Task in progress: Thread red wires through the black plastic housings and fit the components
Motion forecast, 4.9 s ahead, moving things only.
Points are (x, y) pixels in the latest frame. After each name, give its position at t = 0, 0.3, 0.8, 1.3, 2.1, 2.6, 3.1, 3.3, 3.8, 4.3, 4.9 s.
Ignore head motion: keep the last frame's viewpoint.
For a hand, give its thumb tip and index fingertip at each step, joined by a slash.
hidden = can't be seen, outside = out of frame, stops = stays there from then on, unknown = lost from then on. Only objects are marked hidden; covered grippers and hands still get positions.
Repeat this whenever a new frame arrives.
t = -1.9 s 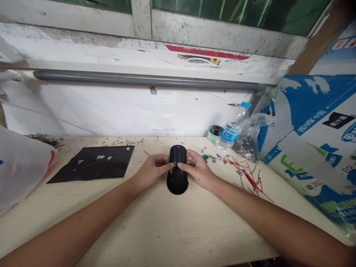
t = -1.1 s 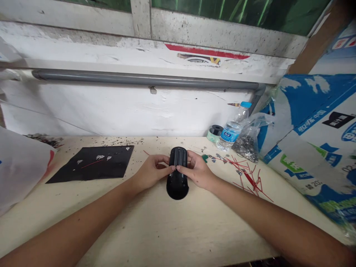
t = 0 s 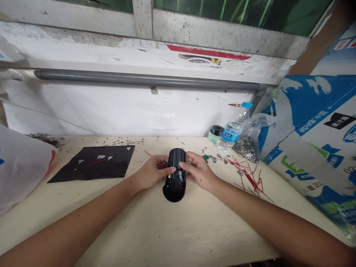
black plastic housing: (176, 174) (175, 174) (175, 173) (176, 173) (175, 170) (175, 168) (177, 165) (178, 165) (175, 165) stops
left hand: (179, 170)/(177, 170) (180, 169)/(177, 169) (178, 167)/(177, 169) (177, 167)/(177, 168) (176, 168)/(176, 164) (174, 164)/(174, 163) (172, 159)/(171, 154) (173, 160)/(163, 145) (169, 158)/(163, 151) (171, 163)/(173, 160) (170, 164)/(175, 163)
right hand: (178, 163)/(181, 163) (179, 162)/(182, 164) (179, 162)/(183, 163) (180, 161)/(181, 162) (183, 157)/(187, 155) (207, 154)/(207, 154) (215, 155)/(208, 150) (219, 157)/(209, 152) (216, 154)/(210, 149) (211, 157)/(208, 155) (196, 159)/(195, 163)

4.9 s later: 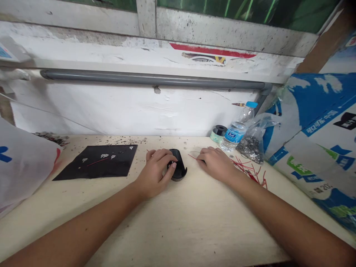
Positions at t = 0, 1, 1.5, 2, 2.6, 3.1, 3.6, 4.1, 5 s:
red wire with metal terminal: (194, 157) (193, 160) (191, 150) (183, 162) (182, 158) (183, 158) (182, 165) (182, 165) (181, 168)
left hand: (174, 164)/(178, 163) (171, 162)/(177, 161) (171, 161)/(177, 157) (177, 164)/(181, 166) (173, 161)/(180, 161) (173, 162)/(181, 160) (177, 167)/(183, 165) (177, 168)/(182, 168) (174, 168)/(182, 169)
right hand: (199, 159)/(198, 163) (199, 161)/(199, 166) (196, 156)/(195, 156) (190, 163)/(186, 164) (189, 161)/(185, 157) (191, 159)/(189, 160) (186, 168)/(183, 171) (185, 168)/(184, 173) (185, 169)/(188, 178)

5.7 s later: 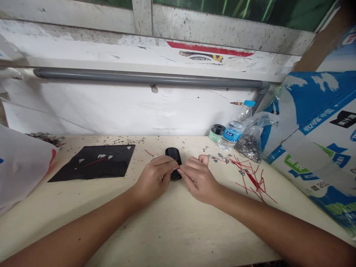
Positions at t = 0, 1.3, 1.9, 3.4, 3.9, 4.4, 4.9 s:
red wire with metal terminal: (179, 168) (177, 162) (171, 153) (171, 159) (163, 155) (166, 158) (167, 159)
left hand: (171, 167)/(181, 169) (173, 163)/(178, 163) (171, 159)/(175, 161) (172, 162)/(174, 162) (166, 154)/(168, 155) (166, 155)/(170, 158) (168, 157)/(171, 161)
right hand: (183, 170)/(186, 179) (180, 163)/(182, 175) (184, 158)/(179, 160) (179, 164)/(175, 161) (174, 178)/(173, 180) (172, 185)/(174, 186) (173, 185)/(174, 187)

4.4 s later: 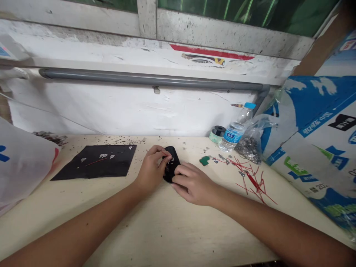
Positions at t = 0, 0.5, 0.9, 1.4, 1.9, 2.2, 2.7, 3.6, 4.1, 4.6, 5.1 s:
black plastic housing: (172, 164) (172, 164) (172, 166) (172, 166) (172, 166) (172, 159) (175, 163) (177, 171) (177, 173) (180, 171) (180, 173)
red wire with metal terminal: (168, 158) (169, 159) (169, 160) (169, 158) (170, 159) (173, 149) (175, 152) (179, 158) (179, 160) (180, 157) (183, 157)
left hand: (168, 156)/(171, 158) (170, 157)/(173, 161) (172, 159)/(174, 165) (172, 160)/(174, 165) (172, 160)/(173, 165) (166, 148)/(166, 141) (174, 157)/(175, 152) (182, 166)/(179, 155) (183, 168)/(179, 157) (179, 165)/(181, 160) (182, 167)/(183, 162)
right hand: (174, 185)/(175, 186) (175, 185)/(176, 187) (175, 186)/(177, 189) (175, 186)/(178, 190) (175, 186)/(177, 190) (176, 178)/(175, 180) (189, 157)/(187, 152) (180, 165)/(183, 173) (179, 166)/(187, 176) (183, 164)/(181, 169) (182, 167)/(181, 171)

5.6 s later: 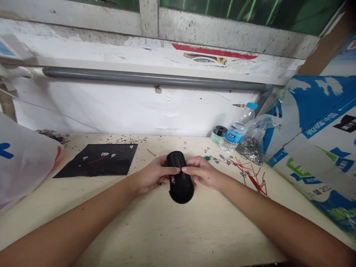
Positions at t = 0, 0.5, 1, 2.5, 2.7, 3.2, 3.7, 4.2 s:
black plastic housing: (180, 177) (182, 178) (181, 177) (171, 156) stops
red wire with metal terminal: (179, 164) (183, 164) (182, 164) (173, 150) (172, 151) (174, 146) (174, 147) (171, 150)
left hand: (183, 170)/(180, 167) (185, 172)/(182, 167) (185, 171)/(181, 167) (173, 157)/(169, 154) (173, 157)/(169, 154) (170, 152)/(171, 154) (171, 157)/(171, 155) (171, 159)/(169, 155)

